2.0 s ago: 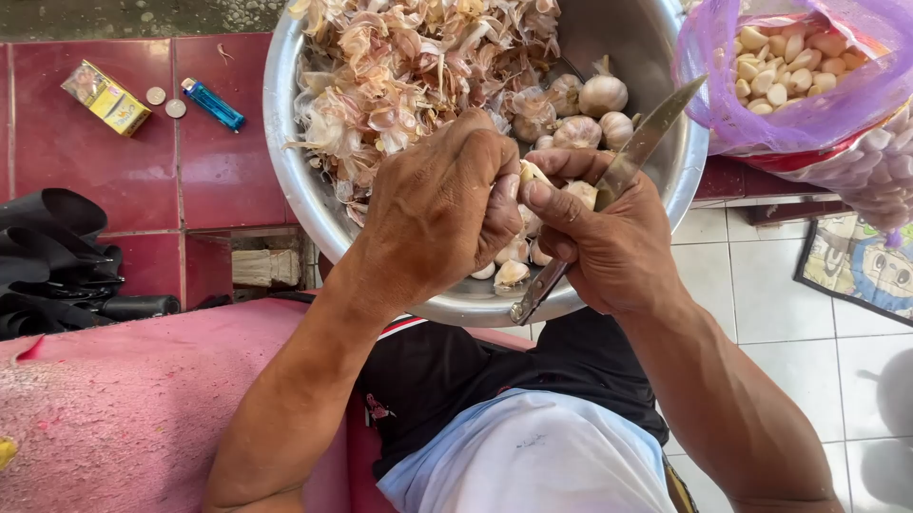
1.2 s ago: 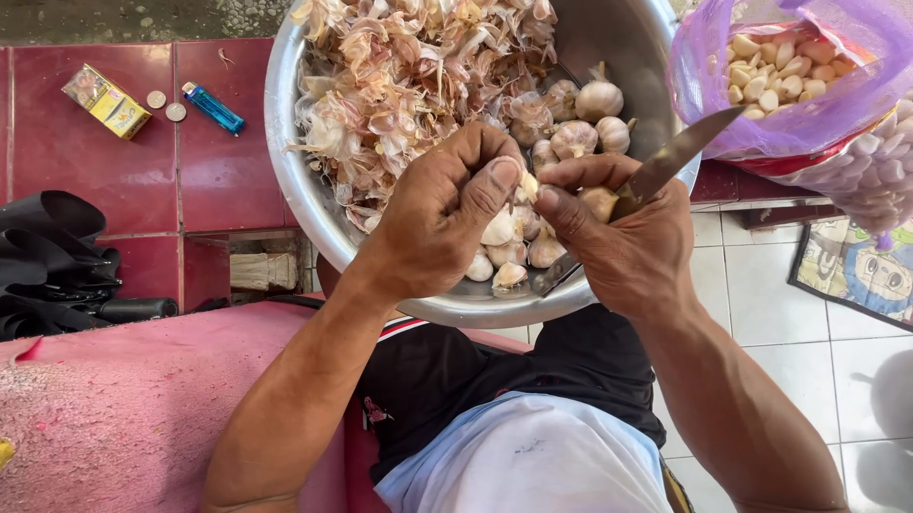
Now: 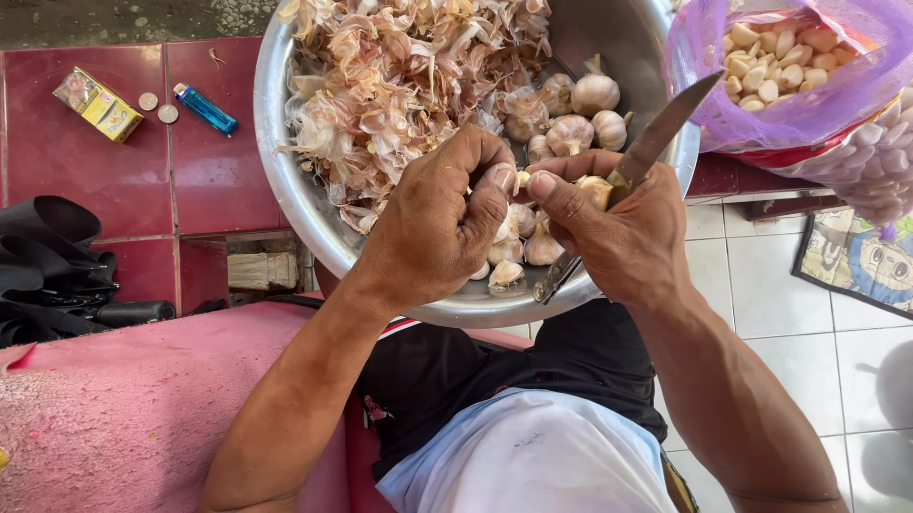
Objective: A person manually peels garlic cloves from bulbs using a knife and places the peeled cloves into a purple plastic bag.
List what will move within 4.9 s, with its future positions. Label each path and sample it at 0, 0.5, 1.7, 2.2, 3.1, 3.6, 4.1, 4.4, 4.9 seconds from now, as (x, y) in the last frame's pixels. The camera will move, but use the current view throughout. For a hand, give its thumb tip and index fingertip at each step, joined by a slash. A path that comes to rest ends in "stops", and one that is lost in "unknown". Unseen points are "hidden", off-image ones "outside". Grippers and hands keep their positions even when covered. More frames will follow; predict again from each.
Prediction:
kitchen knife: (621, 185) (622, 182) (616, 190) (806, 135) (589, 188) (603, 184) (597, 191) (600, 192) (615, 193)
small garlic clove: (522, 181) (540, 179) (543, 179) (788, 88) hidden hidden hidden hidden hidden
plump garlic clove: hidden hidden hidden hidden (523, 155) (535, 168) (515, 189) (528, 180) (542, 163)
left hand: (504, 171)/(500, 182) (502, 169)/(509, 183) (527, 177)/(520, 185) (461, 162)/(469, 135) (507, 158)/(513, 150) (530, 194)/(532, 162) (507, 174)/(510, 175) (492, 150)/(497, 93) (512, 159)/(506, 155)
right hand: (531, 174)/(531, 190) (561, 159)/(549, 183) (553, 178)/(560, 172) (807, 64)/(798, 68) (546, 164)/(536, 134) (552, 168)/(560, 164) (530, 187)/(538, 179) (541, 174)/(554, 166) (558, 170)/(578, 166)

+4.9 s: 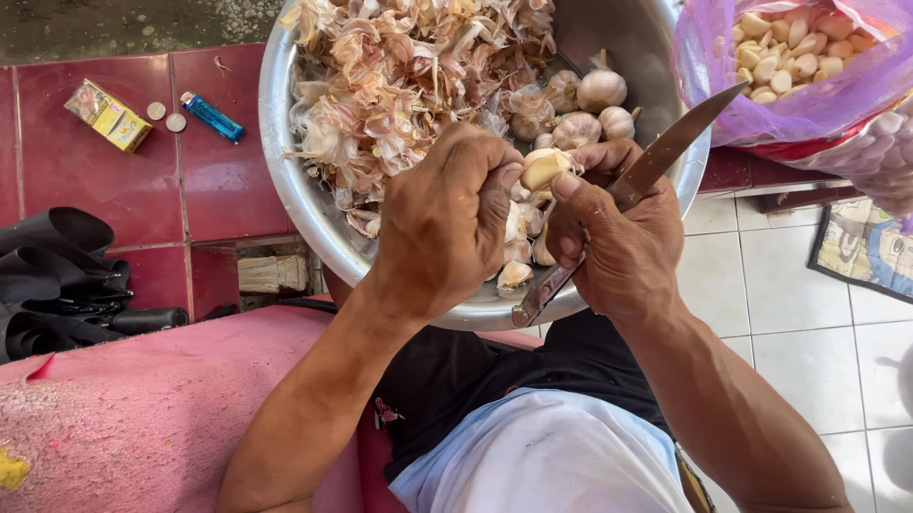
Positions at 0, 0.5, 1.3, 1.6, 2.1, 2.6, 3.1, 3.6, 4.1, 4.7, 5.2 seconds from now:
kitchen knife: (621, 197) (607, 201) (596, 206) (599, 207) (600, 206) (606, 211) (629, 193) (592, 211) (606, 212) (601, 212) (598, 223)
plump garlic clove: (545, 168) (545, 195) (512, 198) (524, 186) (536, 197) (531, 199) (563, 181) hidden hidden hidden hidden
slender garlic clove: hidden hidden hidden hidden hidden hidden hidden (534, 179) (552, 189) (539, 189) (535, 199)
left hand: (514, 166)/(508, 162) (481, 156)/(472, 164) (505, 168)/(502, 176) (503, 168)/(531, 154) (516, 214)/(529, 216) (507, 193)/(495, 204) (527, 190)/(527, 170) (532, 179)/(524, 169) (537, 216)/(549, 189) (519, 208)/(512, 216) (511, 200)/(507, 204)
right hand: (561, 174)/(582, 169) (567, 193)/(557, 175) (523, 205)/(522, 202) (544, 188)/(539, 185) (556, 187)/(543, 183) (550, 197)/(537, 181) (585, 176)/(561, 151) (541, 181)/(548, 209) (561, 185)/(569, 215) (550, 196)/(557, 222) (538, 217)/(543, 229)

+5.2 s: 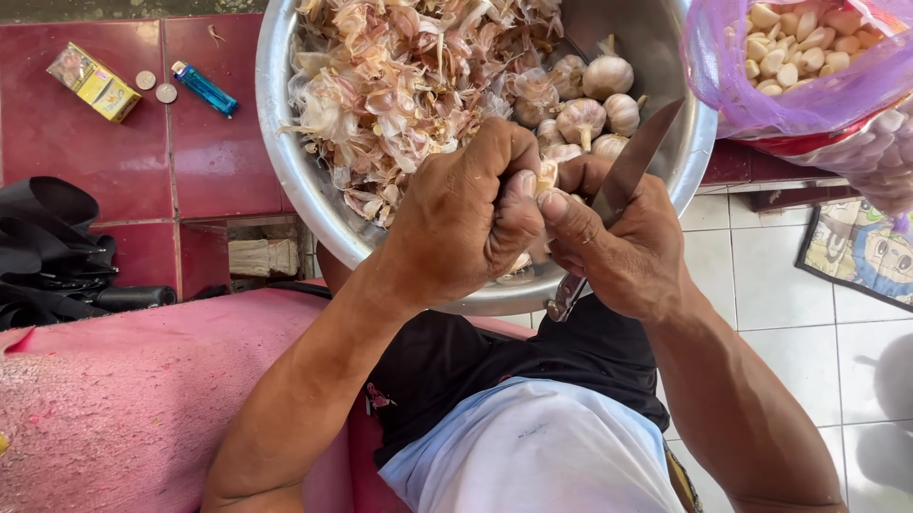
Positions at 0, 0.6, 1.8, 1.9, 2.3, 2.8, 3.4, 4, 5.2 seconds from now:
kitchen knife: (608, 207) (621, 206) (648, 223) (648, 217) (661, 219) (667, 212) (645, 206) (647, 202) (633, 204)
plump garlic clove: hidden (592, 211) (615, 223) (615, 217) (628, 214) (637, 204) (615, 205) (611, 234) (606, 222)
slender garlic clove: (545, 180) (539, 185) (554, 219) (554, 213) (570, 191) (581, 177) (571, 177) (578, 175) (578, 182)
left hand: (522, 178)/(518, 183) (494, 144)/(498, 158) (515, 217)/(518, 225) (516, 207)/(524, 223) (555, 179)/(535, 211) (564, 184)/(548, 187) (532, 162)/(519, 181) (564, 191)/(569, 170) (558, 187)/(564, 181)
right hand: (548, 198)/(550, 212) (554, 203)/(560, 215) (566, 229)/(553, 211) (571, 223)/(560, 203) (567, 199)/(571, 185) (584, 186)/(583, 164) (579, 189)/(579, 182) (586, 184)/(575, 221) (592, 170)/(580, 204)

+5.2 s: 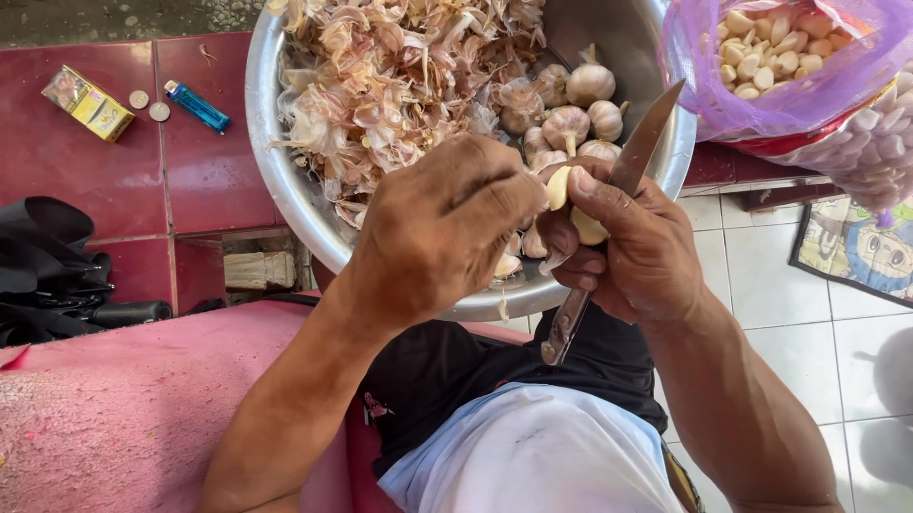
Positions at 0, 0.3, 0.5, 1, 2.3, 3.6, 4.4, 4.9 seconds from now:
kitchen knife: (613, 207) (627, 212) (618, 207) (626, 200) (811, 170) (635, 193) (535, 194) (538, 196)
plump garlic clove: (588, 225) (607, 216) (594, 205) (613, 186) hidden hidden hidden hidden
slender garlic clove: (558, 187) (589, 159) (590, 144) (610, 116) hidden hidden hidden hidden
partial garlic bulb: hidden hidden hidden hidden hidden (525, 199) (506, 149) (509, 152)
left hand: (537, 192)/(543, 187) (516, 181)/(528, 157) (536, 206)/(545, 194) (506, 178)/(511, 156) (395, 96)/(400, 68) (520, 173)/(539, 184) (500, 155)/(506, 128) (504, 167)/(514, 133)
right hand: (572, 175)/(562, 208) (610, 160)/(556, 157) (613, 141)/(552, 143) (631, 122)/(596, 126) (824, 82)/(840, 94) (608, 196)/(639, 213) (523, 192)/(507, 119) (529, 199)/(507, 138)

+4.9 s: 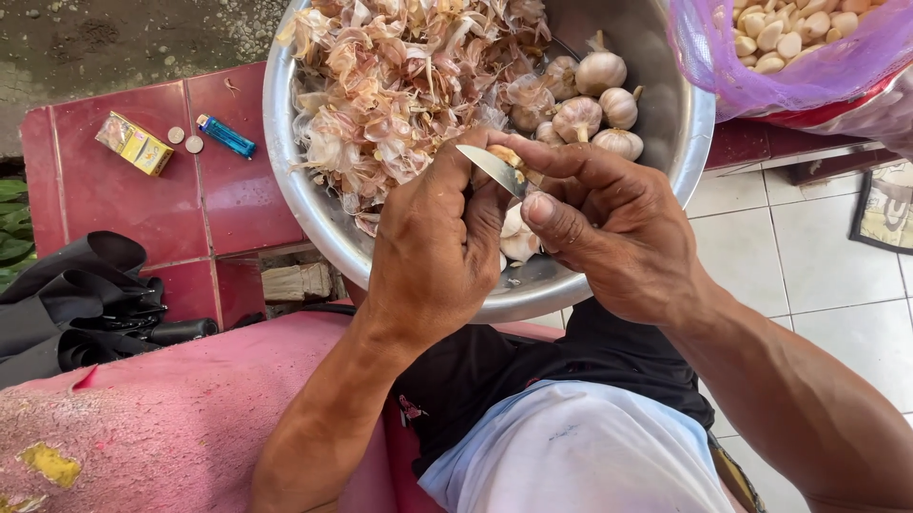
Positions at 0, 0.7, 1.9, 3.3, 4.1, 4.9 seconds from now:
kitchen knife: (539, 202) (571, 223) (561, 240) (634, 205) (642, 214) (621, 221)
partial garlic bulb: (505, 162) (521, 178) (507, 212) (533, 177) (521, 166) (492, 211)
left hand: (500, 179)/(509, 144) (512, 197)/(516, 155) (528, 243)/(516, 202) (528, 199)/(528, 202) (560, 220)/(542, 197) (522, 186)/(515, 190)
right hand: (529, 207)/(505, 148) (556, 184)/(551, 197) (562, 211)/(553, 211) (569, 212)/(585, 200) (576, 213)/(572, 185) (548, 217)/(553, 198)

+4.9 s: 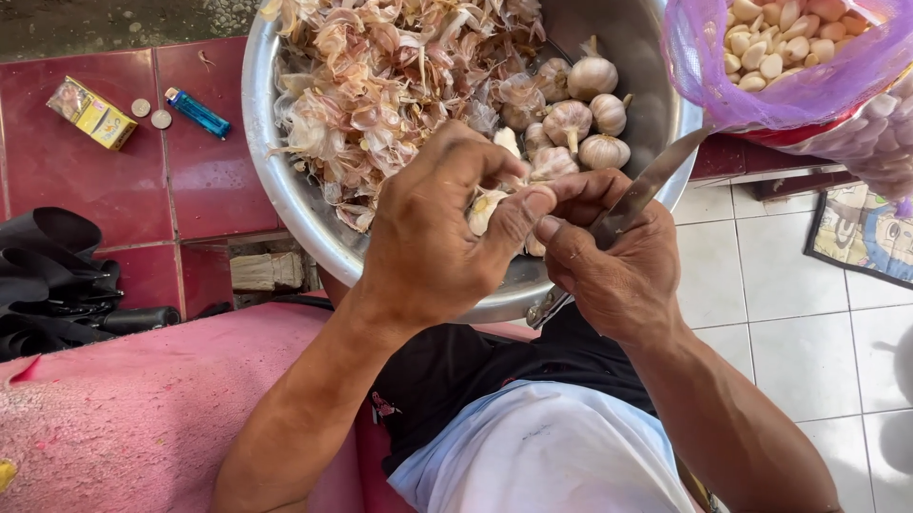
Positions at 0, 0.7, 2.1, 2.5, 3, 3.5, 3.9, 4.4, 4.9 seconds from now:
kitchen knife: (613, 225) (787, 137) (618, 206) (610, 210) (623, 202) (597, 200) (605, 192) (590, 197) (602, 203)
partial garlic bulb: (489, 207) (478, 140) (515, 149) (500, 149) hidden hidden hidden hidden hidden
pale garlic clove: (542, 204) (741, 79) hidden hidden hidden hidden hidden hidden hidden
left hand: (523, 183)/(514, 187) (469, 149)/(492, 134) (503, 175)/(514, 176) (488, 164)/(496, 173) (529, 182)/(532, 155) (494, 149)/(482, 139) (518, 171)/(508, 184) (507, 163)/(507, 174) (532, 202)/(531, 150)
right hand: (542, 217)/(547, 198) (732, 77)/(756, 74) (536, 198)/(549, 168) (550, 192)/(544, 159) (562, 189)/(560, 166) (548, 188)/(533, 160) (556, 181)/(554, 154) (537, 190)/(524, 161) (560, 190)/(545, 138)

